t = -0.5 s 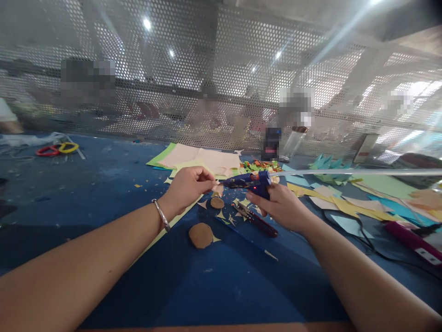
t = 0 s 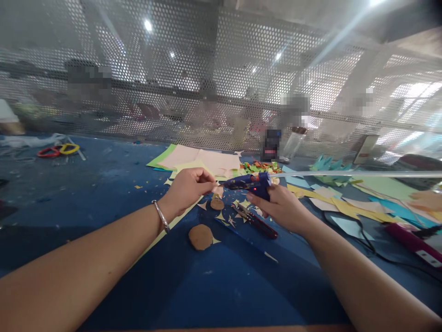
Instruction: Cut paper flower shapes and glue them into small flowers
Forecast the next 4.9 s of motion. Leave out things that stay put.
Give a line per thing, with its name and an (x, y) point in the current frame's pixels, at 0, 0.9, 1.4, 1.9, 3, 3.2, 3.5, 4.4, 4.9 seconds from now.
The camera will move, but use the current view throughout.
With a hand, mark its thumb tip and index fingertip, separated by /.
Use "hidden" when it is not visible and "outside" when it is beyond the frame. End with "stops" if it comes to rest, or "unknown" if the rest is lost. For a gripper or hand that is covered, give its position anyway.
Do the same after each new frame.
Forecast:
blue hot glue gun: (254, 184) (264, 179) (259, 187) (265, 167) (262, 175) stops
small pink paper cutout: (218, 191) (220, 189) (226, 190) (233, 190) (220, 189) stops
left hand: (218, 187)/(215, 185) (218, 186)/(218, 183) (222, 188)/(220, 186) (229, 187)/(226, 183) (219, 185)/(217, 185) (219, 185)/(218, 187) stops
right hand: (248, 194)/(265, 211) (254, 188)/(264, 196) (254, 197)/(266, 202) (260, 181)/(268, 184) (262, 193)/(270, 198) (261, 195)/(271, 200) (262, 194)/(274, 202) stops

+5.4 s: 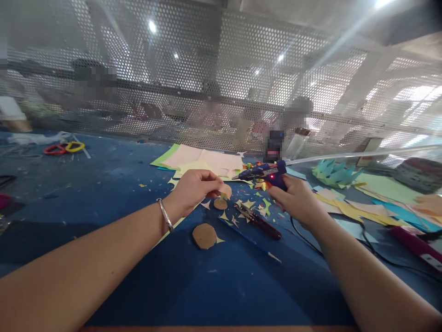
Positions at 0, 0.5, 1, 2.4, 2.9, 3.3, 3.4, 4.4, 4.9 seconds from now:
blue hot glue gun: (268, 172) (258, 188) hidden (258, 192) stops
small pink paper cutout: (226, 191) (231, 188) (239, 187) (240, 199) (233, 212) stops
large brown cardboard disc: (204, 236) (204, 236) (204, 236) (204, 236) (204, 236) (204, 236) (204, 236) (216, 233) (217, 223)
left hand: (226, 186)/(224, 186) (224, 182)/(225, 182) (231, 186)/(231, 185) (260, 237)/(248, 244) (259, 254)/(261, 252) (222, 200)/(226, 203) (217, 214)/(218, 208) (217, 240)/(222, 229) (216, 232)/(230, 198)
right hand: (267, 188)/(275, 194) (262, 194)/(271, 203) (245, 195)/(244, 199) (242, 200)/(247, 211) (238, 210)/(242, 220) (240, 211)/(246, 221) (240, 211)/(247, 220) (236, 243)/(225, 248) unknown

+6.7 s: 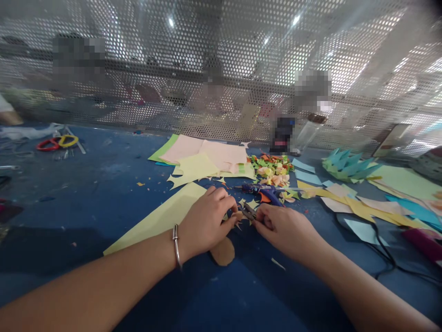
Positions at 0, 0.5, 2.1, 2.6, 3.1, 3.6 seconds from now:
dark red-handled snips: (251, 213) (262, 214) (263, 207) (269, 204) (284, 191) (276, 201)
yellow paper sheet with cut edges: (195, 168) (195, 168) (198, 169) (205, 151) (205, 167) (232, 193)
left hand: (239, 215)/(236, 215) (192, 203)/(176, 194) (189, 180)/(182, 178) (193, 165)/(187, 157) (211, 178)/(198, 170) (246, 213)/(233, 190)
right hand: (260, 222)/(263, 227) (261, 219)/(266, 224) (263, 215)/(268, 221) (265, 200)/(272, 212) (273, 190)/(277, 195) (260, 199)/(260, 198)

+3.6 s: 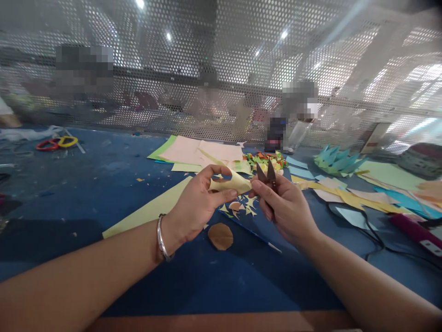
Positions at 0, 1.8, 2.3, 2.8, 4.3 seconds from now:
dark red-handled snips: (268, 181) hidden (280, 184) (259, 185) (251, 185)
yellow paper sheet with cut edges: (228, 178) (187, 149) (199, 147) (190, 152) (203, 163)
long yellow paper strip: (156, 209) (156, 209) (156, 209) (156, 209) (178, 240)
left hand: (241, 192)/(229, 174) (212, 163)/(205, 176) (218, 168)/(210, 177) (184, 165)/(178, 158) (225, 214)/(222, 199)

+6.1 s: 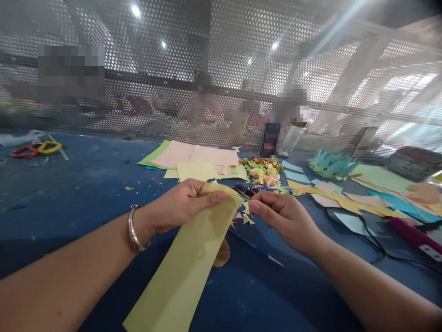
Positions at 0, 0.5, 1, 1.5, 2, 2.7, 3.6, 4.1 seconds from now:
dark red-handled snips: (247, 195) (247, 195) (247, 197) (247, 198) (245, 200) (245, 201) stops
long yellow paper strip: (189, 258) (190, 255) (189, 255) (187, 256) (184, 260) (185, 263) (188, 266) (189, 269)
left hand: (231, 196)/(235, 207) (231, 195)/(236, 206) (232, 197)/(235, 209) (232, 198)/(235, 209) (233, 199)/(235, 214) (235, 203)/(235, 215) (238, 207)/(235, 222) (239, 208)/(237, 224)
right hand: (248, 201)/(254, 218) (248, 202)/(256, 219) (248, 202)/(256, 220) (249, 203)/(258, 221) (247, 203)/(258, 222) (246, 204)/(257, 223) stops

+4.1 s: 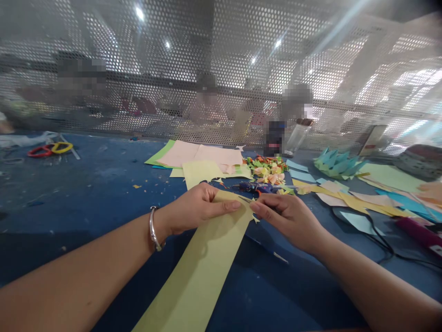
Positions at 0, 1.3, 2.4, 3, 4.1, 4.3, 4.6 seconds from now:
long yellow paper strip: (200, 260) (197, 265) (206, 266) (208, 265) (205, 267) (203, 270) (202, 271)
left hand: (246, 205)/(244, 220) (248, 213)/(242, 226) (245, 209)/(246, 222) (246, 208)/(249, 220) (249, 211)/(244, 226) stops

